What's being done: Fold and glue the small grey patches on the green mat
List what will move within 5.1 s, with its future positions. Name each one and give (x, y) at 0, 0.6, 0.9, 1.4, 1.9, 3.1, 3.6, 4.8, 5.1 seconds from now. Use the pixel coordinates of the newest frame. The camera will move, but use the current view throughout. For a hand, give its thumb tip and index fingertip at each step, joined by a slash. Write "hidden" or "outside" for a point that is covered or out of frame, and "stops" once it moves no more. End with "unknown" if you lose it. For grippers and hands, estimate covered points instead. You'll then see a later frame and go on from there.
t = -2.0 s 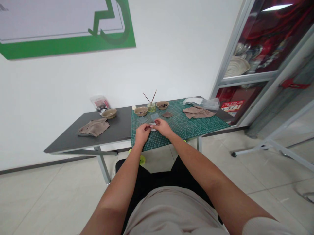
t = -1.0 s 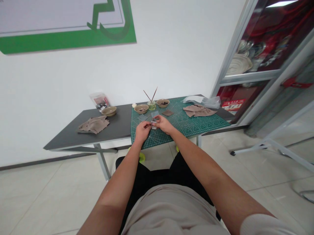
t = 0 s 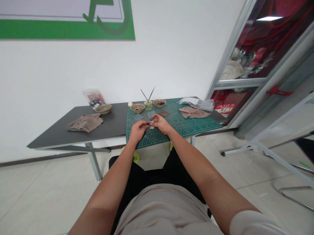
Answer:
small worn grey sandpaper patch: (152, 124) (151, 124) (151, 124) (149, 125) (150, 120) (148, 122) (170, 108) hidden hidden
left hand: (148, 126)/(149, 124) (147, 125)/(147, 124) (147, 125)/(145, 124) (147, 124)/(146, 123) (147, 125)/(148, 123) (147, 125)/(147, 126) (145, 124)/(142, 122) stops
right hand: (149, 125)/(153, 119) (149, 123)/(154, 119) (149, 122)/(153, 119) (148, 124)/(151, 123) (149, 122)/(150, 123) (148, 121)/(146, 121) (169, 108)/(171, 106) (170, 113)/(165, 112) (168, 114)/(166, 114)

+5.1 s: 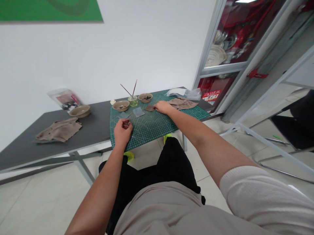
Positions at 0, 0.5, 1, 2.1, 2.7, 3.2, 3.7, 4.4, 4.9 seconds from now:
brownish-grey sandpaper patch: (150, 108) (149, 104) (135, 118) stops
right hand: (156, 108)/(154, 109) (155, 105)/(153, 104) (136, 119)/(138, 119) (132, 119)/(134, 120) (131, 120)/(134, 120) (131, 121)/(134, 121) (131, 121)/(135, 120) (132, 123)/(133, 120) (134, 122)/(135, 122)

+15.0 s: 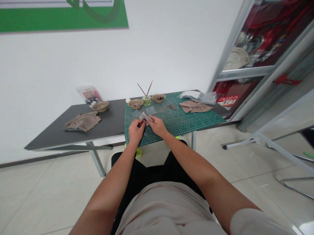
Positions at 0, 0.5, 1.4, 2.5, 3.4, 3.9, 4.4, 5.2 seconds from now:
brownish-grey sandpaper patch: (144, 117) (145, 118) (148, 116) hidden hidden (160, 110) stops
blue-grey sandpaper patch: (151, 111) (151, 111) (151, 111) (149, 111) (147, 116) (147, 119) (154, 118) (148, 121)
left hand: (145, 122)/(144, 123) (145, 121)/(144, 123) (143, 120)/(141, 119) (141, 121)/(141, 117) (143, 120)/(141, 117) (144, 121)/(143, 117) (144, 120)/(142, 119) (145, 122)/(145, 121)
right hand: (147, 119)/(145, 120) (148, 118)/(146, 119) (150, 117)/(148, 117) (148, 115)/(149, 110) (150, 116)/(151, 116) (145, 121)/(147, 120) (151, 114)/(152, 115) (146, 120)/(147, 118)

